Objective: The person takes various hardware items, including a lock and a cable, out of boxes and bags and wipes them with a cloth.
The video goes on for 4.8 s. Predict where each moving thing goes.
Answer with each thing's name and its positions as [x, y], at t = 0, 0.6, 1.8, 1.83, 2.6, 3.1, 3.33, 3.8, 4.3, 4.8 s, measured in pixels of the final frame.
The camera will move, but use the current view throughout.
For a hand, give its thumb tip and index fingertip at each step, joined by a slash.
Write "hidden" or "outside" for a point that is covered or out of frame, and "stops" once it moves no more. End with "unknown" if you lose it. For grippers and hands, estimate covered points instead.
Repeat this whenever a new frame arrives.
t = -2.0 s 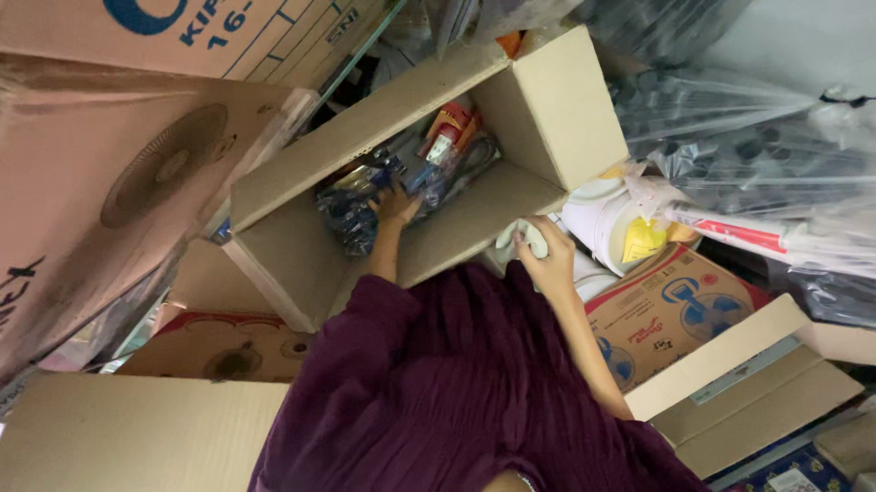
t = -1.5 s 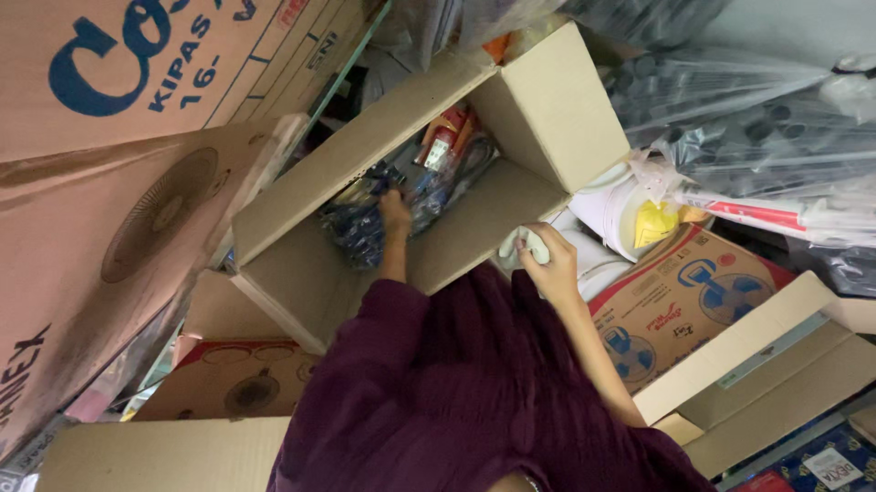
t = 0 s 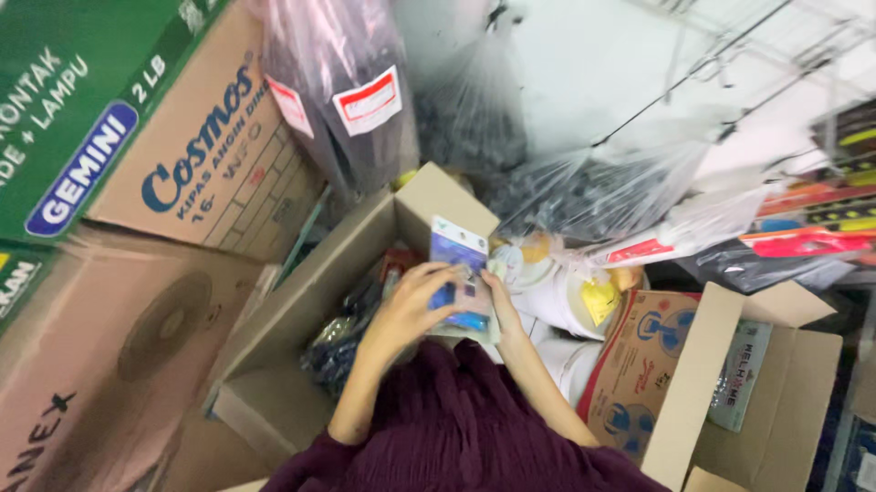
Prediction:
pale green cloth: [501, 265] [545, 343] [720, 402] [719, 401] [675, 381] [622, 352] [700, 364] [592, 369] [617, 406] [718, 443]
padlock in blue blister pack: [460, 277] [502, 307] [718, 452] [716, 451] [663, 360] [620, 317] [578, 317] [563, 391] [582, 384] [742, 436]
left hand: [460, 308]/[452, 282] [478, 319]/[474, 306] [679, 422]/[657, 431] [680, 423]/[658, 431] [564, 327]/[586, 322] [531, 290]/[556, 305] [510, 261]/[522, 285] [563, 339]/[557, 338] [578, 319]/[591, 308] [670, 342]/[674, 359]
right hand: [484, 271]/[465, 266] [575, 330]/[560, 306] [777, 392]/[732, 386] [778, 393]/[736, 385] [702, 365]/[693, 340] [674, 342]/[643, 302] [769, 408]/[741, 344] [566, 366]/[563, 353] [624, 373]/[604, 359] [756, 440]/[727, 415]

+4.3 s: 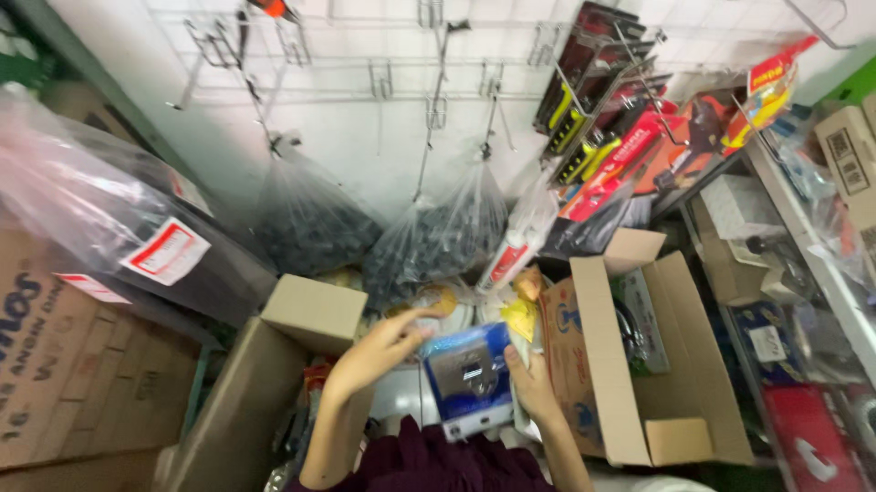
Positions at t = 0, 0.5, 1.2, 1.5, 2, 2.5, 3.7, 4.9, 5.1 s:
pale green cloth: [523, 376] [609, 348] [623, 306] [734, 301] [677, 310] [657, 325] [582, 206] [498, 222] [517, 216]
padlock in blue blister pack: [469, 379] [557, 340] [625, 336] [626, 343] [624, 337] [612, 334] [499, 247] [464, 156] [490, 160]
left hand: [429, 332]/[439, 316] [513, 301]/[532, 311] [615, 322]/[605, 329] [593, 312]/[594, 329] [587, 306]/[600, 318] [570, 298]/[587, 299] [393, 281]/[432, 251] [370, 203]/[396, 186] [409, 212]/[439, 205]
right hand: [508, 347]/[494, 347] [624, 328]/[602, 324] [628, 315]/[630, 307] [798, 295]/[743, 289] [693, 297]/[659, 294] [637, 332]/[625, 308] [546, 210]/[553, 191] [514, 179]/[519, 181] [542, 171]/[549, 163]

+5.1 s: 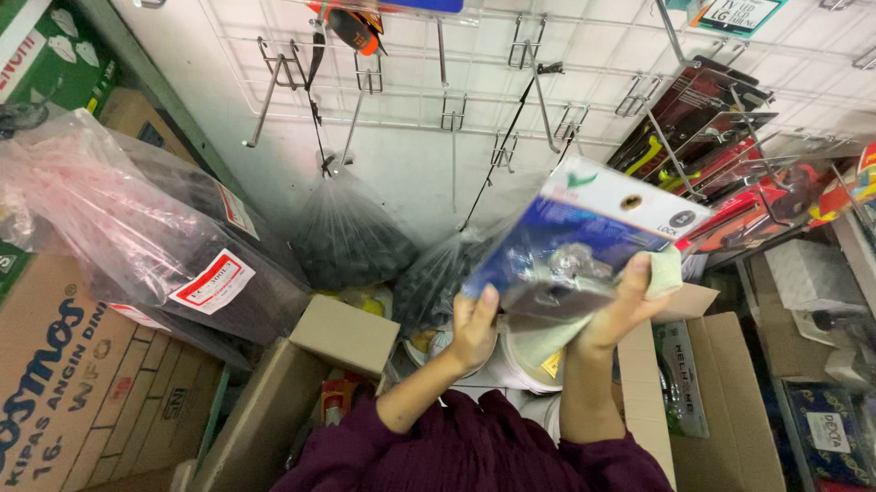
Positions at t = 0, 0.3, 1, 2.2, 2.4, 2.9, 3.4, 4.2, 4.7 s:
pale green cloth: [602, 307] [604, 325] [593, 334] [595, 329] [518, 336] [511, 351] [562, 347] [705, 391] [875, 382]
padlock in blue blister pack: [582, 243] [559, 294] [543, 320] [536, 294] [520, 285] [473, 310] [510, 304] [676, 362] outside
left hand: [484, 290]/[514, 279] [488, 313]/[503, 299] [488, 331]/[487, 332] [502, 324]/[505, 320] [501, 341]/[497, 326] [436, 336]/[444, 350] [458, 312]/[469, 329] [657, 363]/[655, 360] [869, 389]/[869, 354]
right hand: [643, 266]/[649, 254] [613, 279]/[624, 264] [592, 324]/[585, 291] [562, 350]/[562, 306] [498, 357]/[505, 332] [502, 350]/[506, 339] [562, 347]/[572, 312] [707, 378]/[688, 361] outside

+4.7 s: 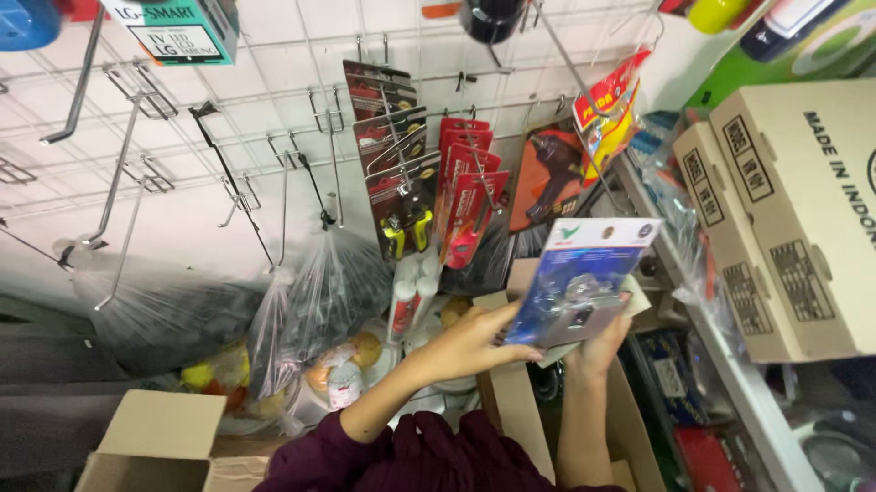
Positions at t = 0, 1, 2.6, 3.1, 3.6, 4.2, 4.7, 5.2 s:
pale green cloth: [602, 317] [724, 55] outside [718, 170] [548, 346] [322, 412] [232, 433] [211, 439]
padlock in blue blister pack: [580, 284] outside hidden hidden hidden hidden hidden hidden
left hand: [531, 351]/[537, 311] outside outside [557, 315]/[574, 307] [362, 362]/[374, 352] [225, 488]/[236, 463] outside outside
right hand: [625, 295]/[606, 279] outside outside [740, 173]/[755, 166] [587, 331]/[574, 309] [335, 378]/[326, 365] [238, 408]/[241, 393] [214, 418]/[215, 414]

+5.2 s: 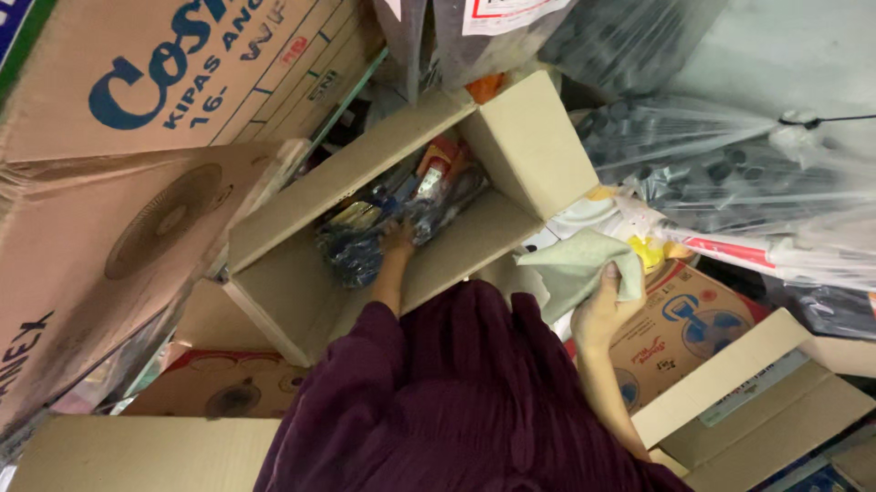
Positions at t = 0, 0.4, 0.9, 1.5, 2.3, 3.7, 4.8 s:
pale green cloth: [582, 268] [573, 259] [621, 272] [593, 275] [735, 378] [729, 432] outside
dark cable in clear plastic bag: [411, 227] [415, 210] [415, 209] [457, 271] [711, 351] [771, 469] [801, 488]
left hand: [422, 232]/[399, 211] [428, 229]/[414, 218] [407, 240]/[405, 227] [448, 267]/[429, 281] [696, 346]/[689, 325] outside [821, 475]/[815, 468]
right hand: [609, 264]/[607, 254] [603, 256]/[600, 252] [664, 273]/[670, 257] [638, 276]/[635, 250] [712, 387]/[742, 346] [732, 451]/[700, 393] outside/[848, 464]

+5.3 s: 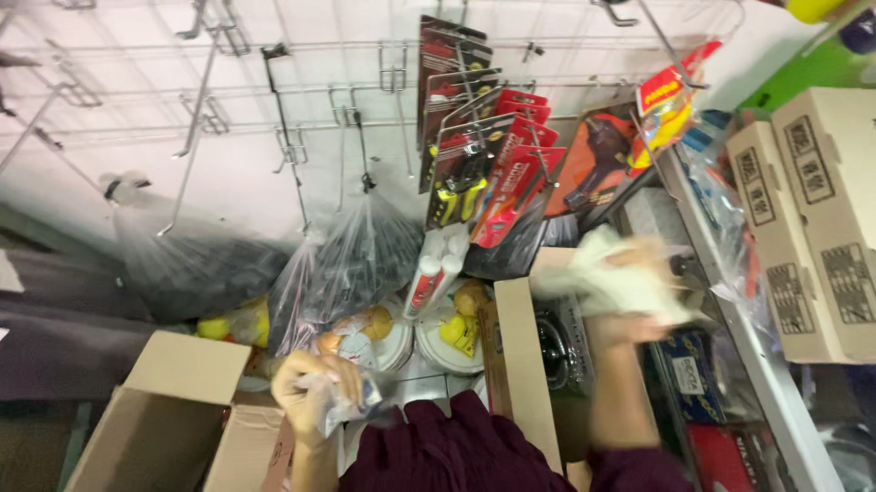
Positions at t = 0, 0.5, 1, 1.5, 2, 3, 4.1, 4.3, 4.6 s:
pale green cloth: [616, 280] [672, 167] outside outside [580, 231] [591, 253] [570, 178] [561, 141] [538, 106]
padlock in blue blister pack: hidden hidden outside outside [570, 124] [588, 132] [551, 73] [537, 55] [511, 26]
dark cable in clear plastic bag: [345, 399] [417, 396] [437, 351] [441, 384] [438, 401] [423, 408] stops
left hand: [332, 379]/[335, 379] [420, 372]/[420, 371] [436, 338]/[435, 339] [454, 353]/[452, 354] [448, 371]/[444, 374] [427, 379]/[422, 387] [434, 376]/[432, 383] stops

